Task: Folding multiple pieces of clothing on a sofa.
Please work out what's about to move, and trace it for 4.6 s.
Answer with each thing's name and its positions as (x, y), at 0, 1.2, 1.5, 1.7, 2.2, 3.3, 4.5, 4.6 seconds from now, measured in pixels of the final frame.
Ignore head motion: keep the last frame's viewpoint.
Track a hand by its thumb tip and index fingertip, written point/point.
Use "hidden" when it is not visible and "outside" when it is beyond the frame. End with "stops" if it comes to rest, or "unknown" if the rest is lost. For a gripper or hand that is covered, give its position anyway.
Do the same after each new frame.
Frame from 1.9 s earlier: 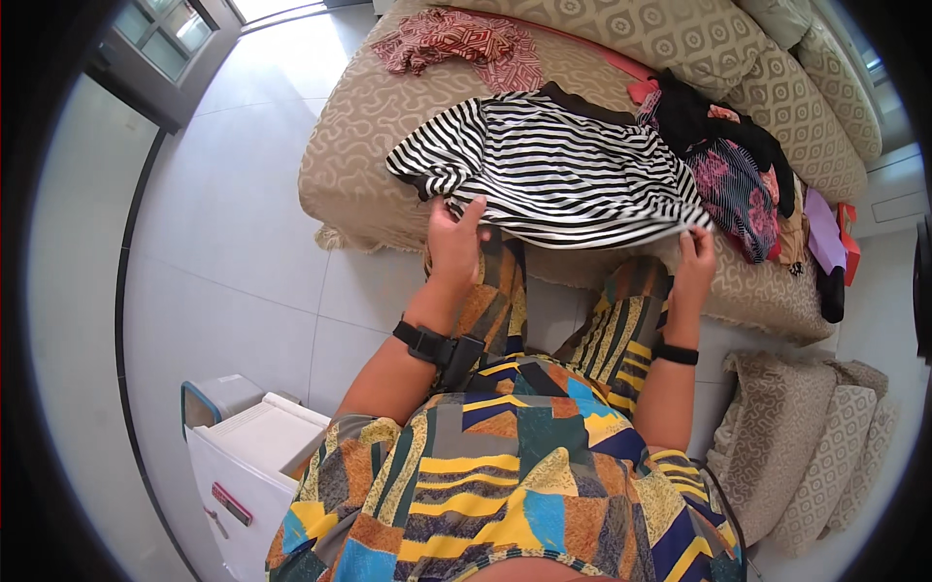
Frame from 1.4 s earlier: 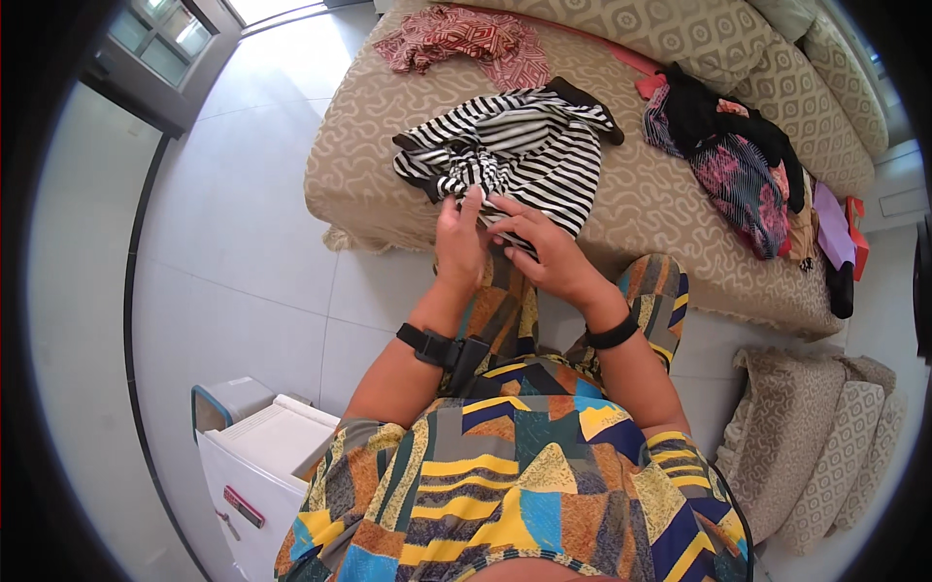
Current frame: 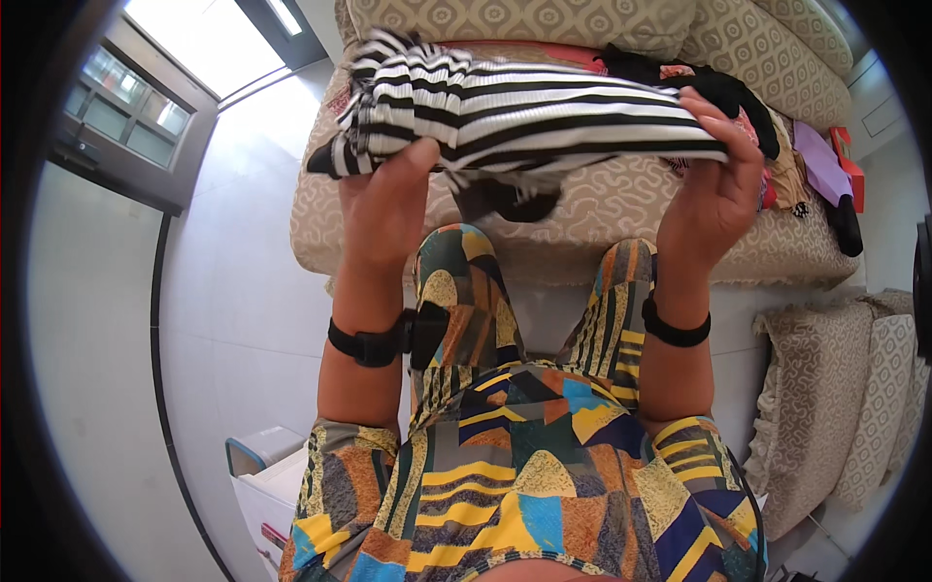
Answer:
black and white striped shirt: (502, 119) (509, 181) (496, 179) (496, 176) (542, 210) (396, 119) stops
navy striped garment with pink flowers: (746, 138) (746, 138) (746, 138) (746, 138) (746, 138) (746, 138) (686, 155) (684, 157)
left hand: (408, 147)/(413, 99) (473, 198)/(472, 179) (480, 234)/(481, 222) (484, 236)/(484, 227) (466, 223)/(470, 215) (475, 232)/(478, 229) stops
right hand: (691, 132)/(689, 115) (577, 180)/(591, 150) (525, 236)/(514, 186) (542, 215)/(521, 183) (592, 213)/(578, 204) (551, 186)/(549, 169) (599, 204)/(600, 204) (596, 211)/(598, 210)

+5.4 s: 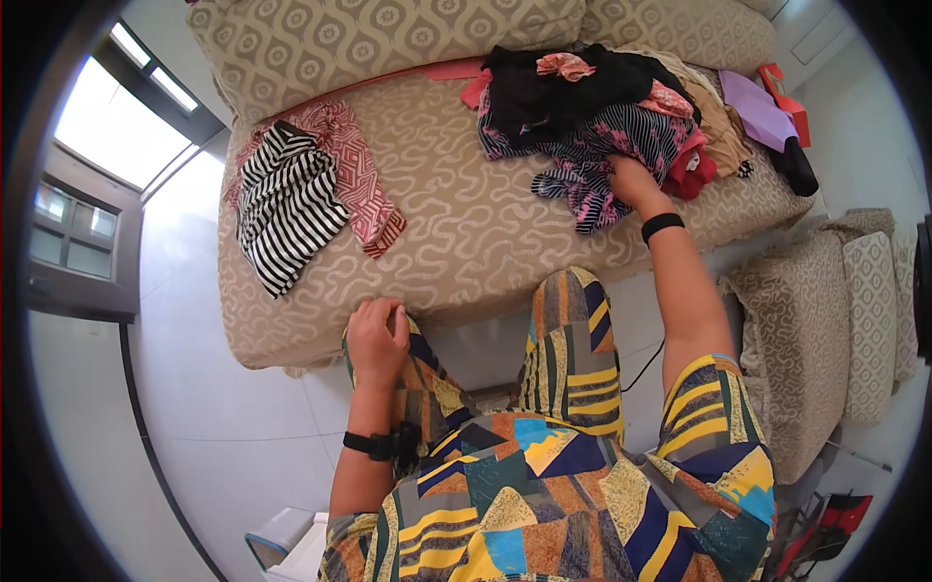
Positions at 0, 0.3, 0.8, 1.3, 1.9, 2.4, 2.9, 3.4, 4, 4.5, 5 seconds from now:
black shirt: (568, 90) (554, 98) (564, 104) (487, 234) (413, 323) (440, 331) (438, 398) (463, 414) (463, 394) (394, 414) (403, 363)
navy striped garment with pink flowers: (604, 167) (589, 239) stops
left hand: (399, 309)/(398, 307) (398, 309)/(397, 306) (399, 305)/(397, 304) (447, 345)/(434, 290) (291, 434)/(342, 376) (327, 429)/(318, 386) (398, 515)/(419, 443) (444, 485)/(453, 410) (460, 431)/(454, 384) (305, 468)/(267, 437) (180, 412)/(190, 376)
right hand: (611, 169)/(607, 155) (571, 88)/(575, 73) (577, 120)/(578, 119) (419, 436)/(414, 438) (507, 317)/(478, 314) (647, 309)/(626, 295) (494, 411)/(480, 366) (495, 417)/(484, 401) (465, 421)/(446, 412) (491, 372)/(483, 352) (712, 256)/(668, 215)

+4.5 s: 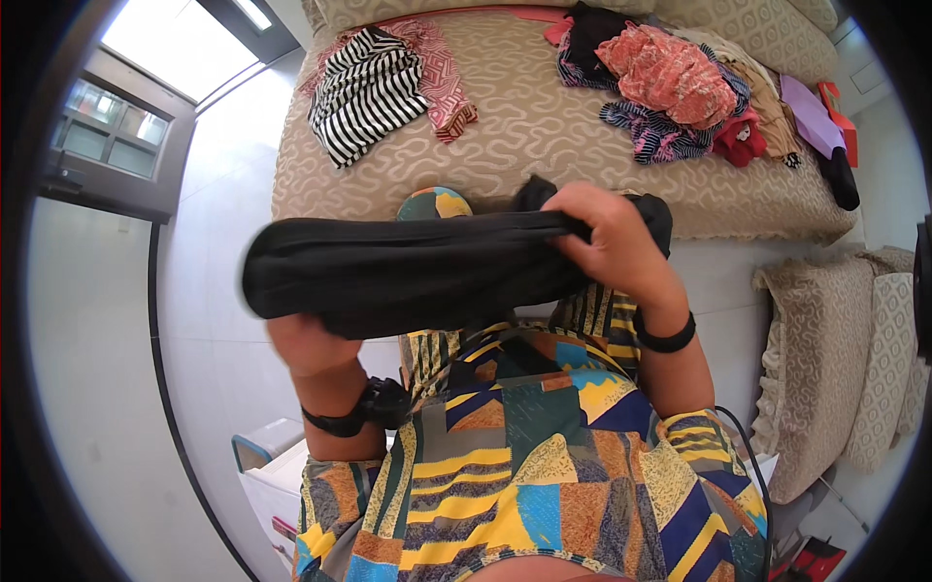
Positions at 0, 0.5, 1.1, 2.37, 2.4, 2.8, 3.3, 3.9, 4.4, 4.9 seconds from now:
black shirt: (444, 269) (479, 190) (515, 182) (494, 171) (493, 173) (540, 253) (469, 41) (480, 121) (501, 179) (518, 216)
left hand: (339, 283)/(311, 236) (223, 197)/(252, 164) (307, 124)/(332, 110) (385, 284)/(389, 278) (387, 287)/(390, 281) (367, 389)/(327, 371) outside/(255, 2) (376, 264)/(366, 260) (386, 306)/(374, 306) (398, 381)/(391, 376)
right hand: (553, 239)/(551, 213) (759, 118)/(724, 98) (735, 139)/(733, 131) (653, 259)/(654, 257) (651, 262)/(652, 259) (835, 324)/(826, 320) outside (678, 243)/(673, 233) (694, 264)/(686, 262) (734, 309)/(730, 310)

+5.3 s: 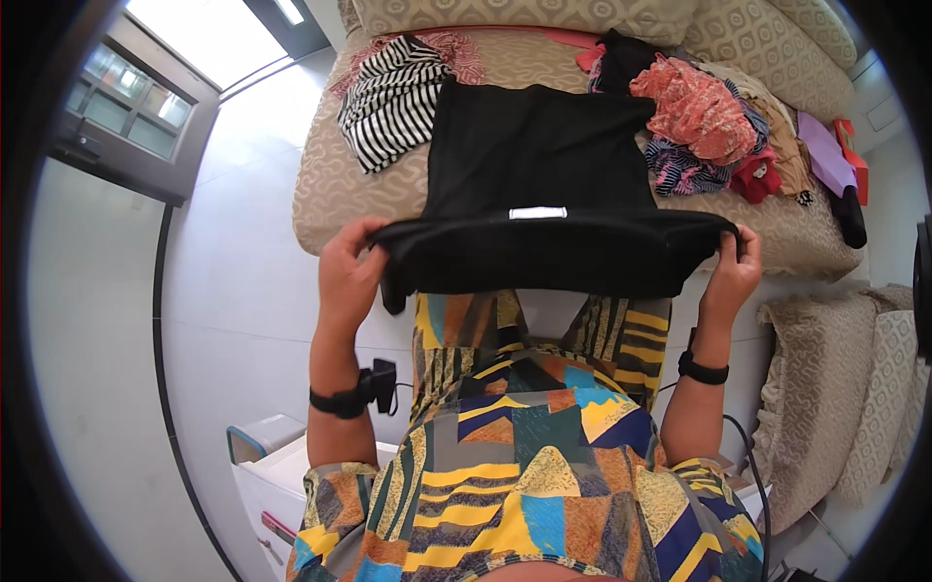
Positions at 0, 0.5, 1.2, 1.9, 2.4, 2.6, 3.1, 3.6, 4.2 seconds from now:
black shirt: (539, 196) (540, 185) (522, 172) (518, 150) (503, 158) stops
left hand: (388, 244)/(390, 232) (419, 230)/(416, 230) (409, 142)/(410, 147) (418, 88)/(399, 74) (396, 297)/(391, 280) (412, 366)/(416, 358) (445, 452)/(452, 451) (445, 445)/(441, 435) (443, 483)/(445, 473)
right hand: (724, 229)/(727, 228) (683, 273)/(682, 267) (674, 195)/(674, 190) (652, 101)/(659, 90) (698, 272)/(700, 284) (679, 356)/(684, 359) (630, 316)/(638, 315) (613, 312)/(622, 307) (632, 357)/(643, 348)

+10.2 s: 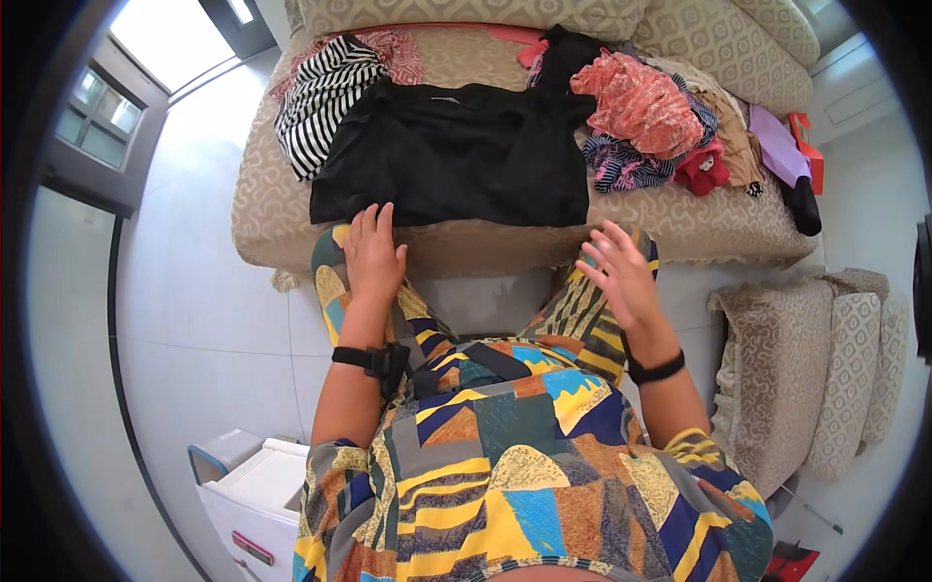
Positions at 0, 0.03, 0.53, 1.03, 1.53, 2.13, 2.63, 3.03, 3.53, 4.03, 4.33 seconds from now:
black shirt: (454, 157) (454, 157) (454, 157) (454, 157) (454, 157) (476, 171) (484, 204) (493, 280) (434, 78) (483, 196) (486, 201)
left hand: (399, 245)/(385, 208) (397, 246)/(387, 210) (407, 247)/(405, 241) (416, 250)/(412, 231) (405, 240)/(397, 208) (386, 232)/(381, 225) (354, 249)/(347, 249) (306, 232)/(298, 202) (332, 203)/(314, 160) (371, 295)/(369, 265) (366, 289)/(365, 261)
right hand: (599, 241)/(600, 222) (612, 248)/(608, 230) (569, 228)/(568, 234) (539, 227)/(526, 230) (560, 206)/(550, 211) (644, 206)/(637, 195) (714, 234)/(704, 219) (727, 190)/(717, 170) (687, 181)/(680, 168) (637, 262)/(626, 256) (648, 251)/(635, 244)

